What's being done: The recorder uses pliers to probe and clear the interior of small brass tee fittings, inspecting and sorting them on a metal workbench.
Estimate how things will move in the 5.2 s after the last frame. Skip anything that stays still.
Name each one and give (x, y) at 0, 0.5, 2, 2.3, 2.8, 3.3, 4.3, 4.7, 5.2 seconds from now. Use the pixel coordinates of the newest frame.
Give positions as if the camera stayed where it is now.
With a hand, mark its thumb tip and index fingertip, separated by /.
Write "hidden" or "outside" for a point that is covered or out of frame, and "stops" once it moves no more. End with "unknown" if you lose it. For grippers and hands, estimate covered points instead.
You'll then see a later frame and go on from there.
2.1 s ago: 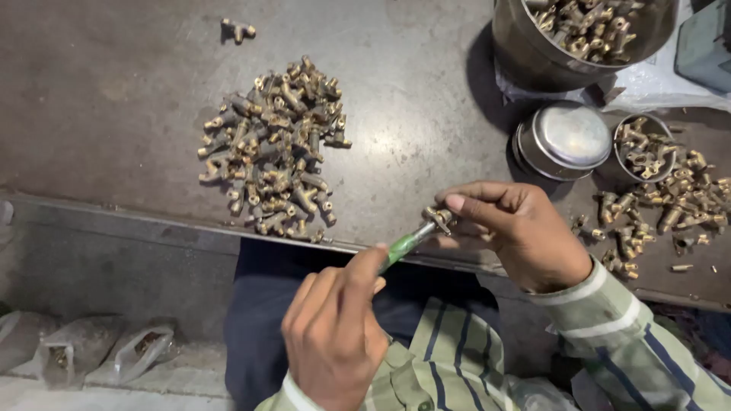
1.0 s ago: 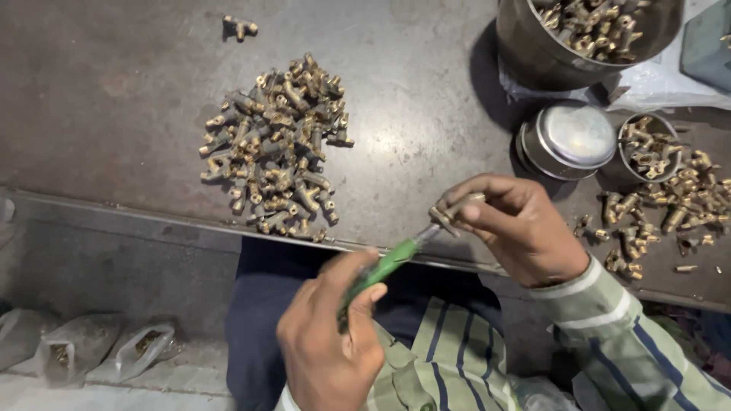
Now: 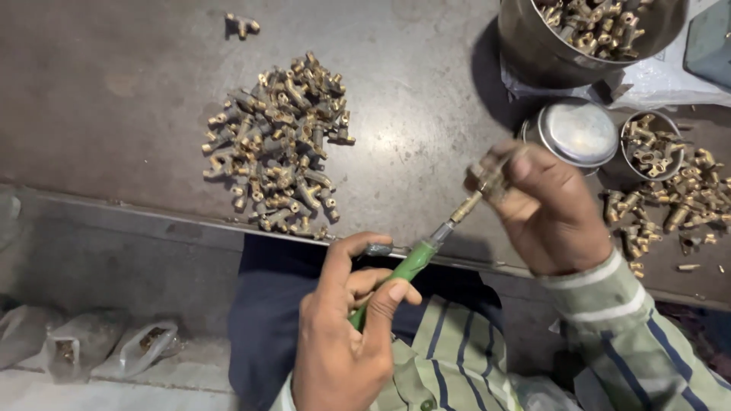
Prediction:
green-handled tool: (409, 267) (387, 267) (399, 255) (378, 280) (458, 188) (332, 259) (371, 267) (324, 292) (410, 270)
brass tee fitting: (493, 174) (455, 216) (458, 217) (443, 238) (583, 89) hidden hidden hidden hidden
brass tee fitting: (342, 137) (342, 137) (342, 137) (342, 137) (342, 137) (342, 137) (419, 213) (352, 249) (463, 236)
left hand: (398, 280)/(385, 241) (381, 279)/(363, 237) (381, 277)/(369, 245) (376, 290)/(357, 245) (433, 222)/(438, 147) (318, 281)/(301, 233) (377, 275)/(354, 227) (328, 298)/(306, 272) (400, 281)/(375, 228)
right hand: (524, 163)/(496, 158) (472, 211)/(457, 202) (501, 186)/(452, 185) (454, 242)/(442, 230) (513, 193)/(492, 191) (389, 153)/(390, 142) (424, 243)/(428, 226) (429, 206)/(416, 192) (457, 228)/(441, 218)

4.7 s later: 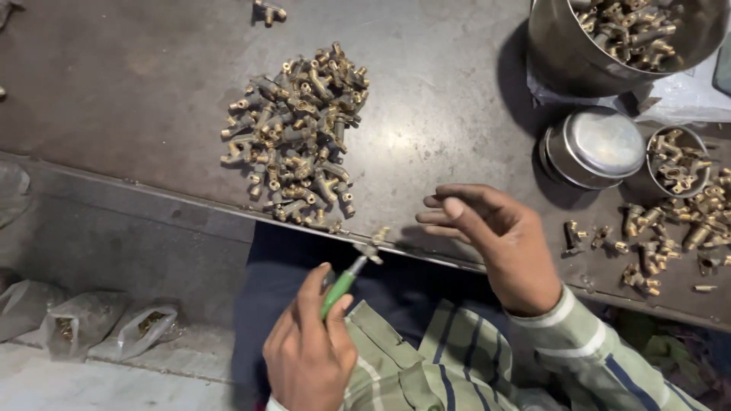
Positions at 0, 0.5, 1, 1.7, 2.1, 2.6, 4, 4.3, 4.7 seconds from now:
green-handled tool: (339, 288) (429, 271) (542, 332) (542, 346) (455, 274) (438, 261) (437, 264) (444, 251) (435, 265)
brass tee fitting: (372, 245) (489, 241) (548, 282) (548, 293) (513, 248) (525, 204) (492, 214) (496, 209) (500, 205)
left hand: (342, 294)/(322, 266) (419, 281)/(394, 227) (432, 302)/(430, 244) (443, 298)/(456, 242) (463, 309)/(420, 237) (421, 277)/(407, 251) (425, 278)/(416, 246) (439, 258)/(430, 231) (425, 275)/(414, 236)
right hand: (453, 207)/(439, 193) (480, 232)/(462, 221) (501, 286)/(476, 253) (500, 297)/(475, 266) (466, 242)/(458, 233) (552, 187)/(521, 181) (506, 211)/(492, 201) (511, 206)/(500, 194) (513, 205)/(493, 184)

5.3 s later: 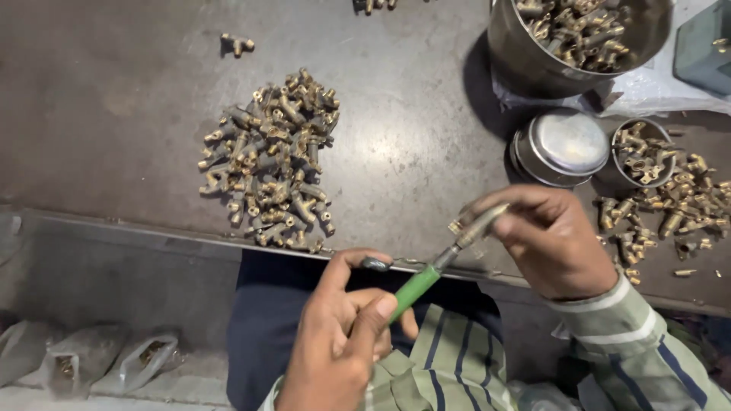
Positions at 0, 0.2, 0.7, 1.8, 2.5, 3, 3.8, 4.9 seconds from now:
green-handled tool: (413, 289) (412, 283) (398, 269) (299, 299) (390, 263) (315, 307) (318, 299) (386, 274)
brass tee fitting: (477, 225) (519, 189) (461, 226) hidden hidden hidden hidden hidden
brass tee fitting: (327, 221) (327, 221) (327, 221) (327, 221) (435, 215) (454, 190) stops
brass tee fitting: hidden hidden hidden hidden (312, 212) (312, 212) (317, 204) (422, 229)
left hand: (390, 303)/(387, 263) (386, 298)/(378, 250) (366, 297)/(369, 272) (294, 326)/(263, 282) (382, 284)/(369, 244) (306, 327)/(277, 288) (312, 315)/(279, 274) (368, 304)/(363, 270)
right hand: (499, 225)/(481, 211) (549, 185)/(524, 172) (480, 220)/(459, 211) (333, 227)/(338, 210) (452, 214)/(442, 195) (349, 202)/(349, 192) (320, 185)/(332, 204) (434, 249)/(430, 244)

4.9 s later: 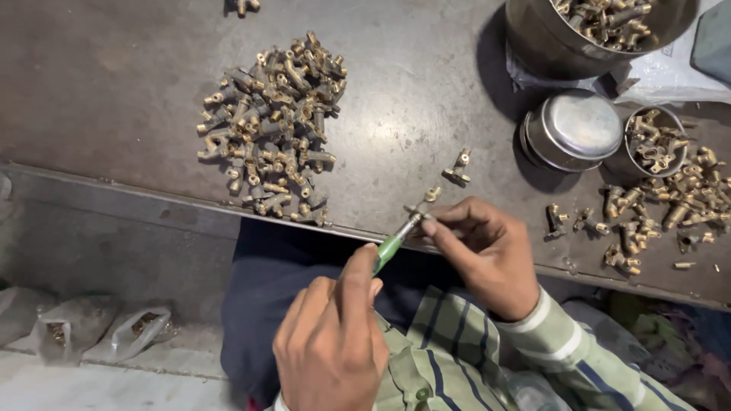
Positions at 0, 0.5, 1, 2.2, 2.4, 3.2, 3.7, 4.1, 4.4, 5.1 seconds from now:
green-handled tool: (386, 250) (331, 304) (383, 272) (511, 326) (513, 322) (401, 248) (399, 250) (393, 260) (409, 252) (412, 262)
brass tee fitting: (424, 208) (383, 248) (462, 193) hidden hidden (487, 193) (463, 208) (466, 214) (473, 202) (489, 189)
left hand: (367, 280)/(363, 245) (328, 312)/(297, 289) (371, 287)/(348, 243) (415, 300)/(414, 234) (420, 296)/(426, 234) (377, 267)/(361, 246) (368, 270)/(363, 242) (375, 269)/(360, 238) (413, 264)/(386, 227) (402, 274)/(387, 235)
right hand: (435, 229)/(431, 223) (444, 234)/(430, 204) (468, 177)/(446, 163) (480, 284)/(451, 253) (486, 275)/(453, 244) (520, 173)/(493, 165) (485, 203)/(468, 187) (478, 209)/(463, 203) (492, 202)/(479, 188) (519, 171)/(503, 154)

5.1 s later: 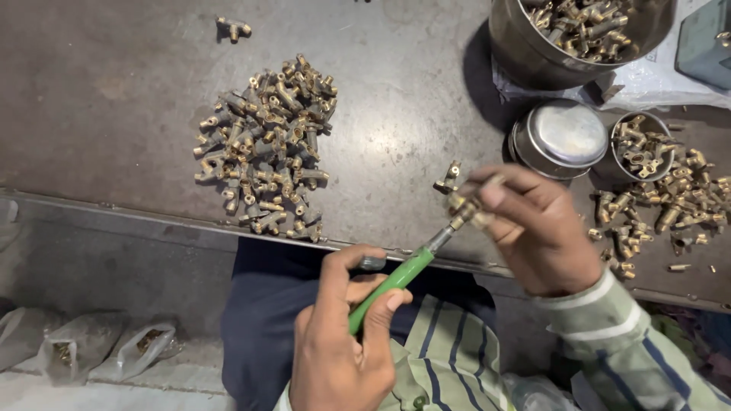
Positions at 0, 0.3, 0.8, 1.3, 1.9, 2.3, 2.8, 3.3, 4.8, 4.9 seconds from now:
green-handled tool: (400, 277) (397, 266) (403, 283) (391, 267) (371, 268) (354, 316) (306, 314) (379, 270) (488, 301) (500, 310)
brass tee fitting: (474, 202) (461, 220) (518, 182) (455, 221) (588, 57) hidden hidden hidden hidden hidden
brass tee fitting: hidden hidden hidden hidden hidden hidden (361, 229) (420, 224) hidden hidden
left hand: (391, 289)/(374, 252) (370, 289)/(362, 261) (379, 298)/(371, 249) (354, 297)/(355, 261) (369, 281)/(343, 223) (343, 332)/(325, 282) (296, 332)/(267, 287) (370, 289)/(357, 241) (396, 299)/(370, 233) (393, 301)/(376, 234)
right hand: (503, 184)/(486, 168) (508, 214)/(464, 190) (558, 175)/(530, 171) (499, 202)/(452, 195) (654, 60)/(647, 35) (381, 210)/(369, 200) (378, 223)/(372, 210) (426, 230)/(423, 227) (472, 259)/(441, 241) (477, 267)/(448, 241)

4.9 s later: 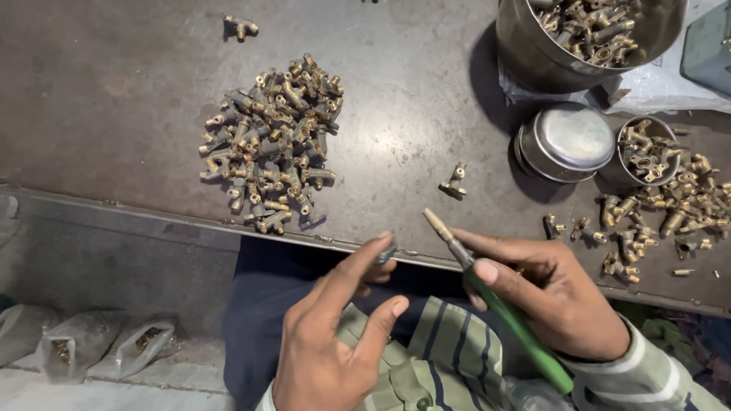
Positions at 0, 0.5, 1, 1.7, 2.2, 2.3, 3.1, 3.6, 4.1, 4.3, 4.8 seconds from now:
green-handled tool: (505, 313) (513, 326) (515, 323) (366, 254) (399, 260) (397, 264) (417, 286) (416, 266) (409, 277) (408, 262) (418, 290)
brass tee fitting: hidden hidden hidden (443, 231) (475, 211) (476, 212) (473, 219) (476, 213) (495, 211) (480, 214) (529, 178)
left hand: (398, 302)/(382, 235) (407, 300)/(421, 239) (417, 292)/(423, 227) (347, 276)/(329, 249) (371, 277)/(368, 251) (367, 281)/(363, 254) (389, 302)/(394, 282) (404, 277)/(393, 244) (393, 286)/(381, 245) (371, 297)/(384, 269) (389, 295)/(397, 259)
right hand: (482, 269)/(453, 242) (487, 280)/(450, 255) (493, 274)/(450, 256) (462, 215)/(429, 197) (501, 214)/(469, 183) (501, 216)/(468, 179) (486, 219)/(471, 202) (493, 211)/(478, 198) (506, 216)/(487, 203) (504, 205)/(480, 192) (567, 173)/(535, 162)

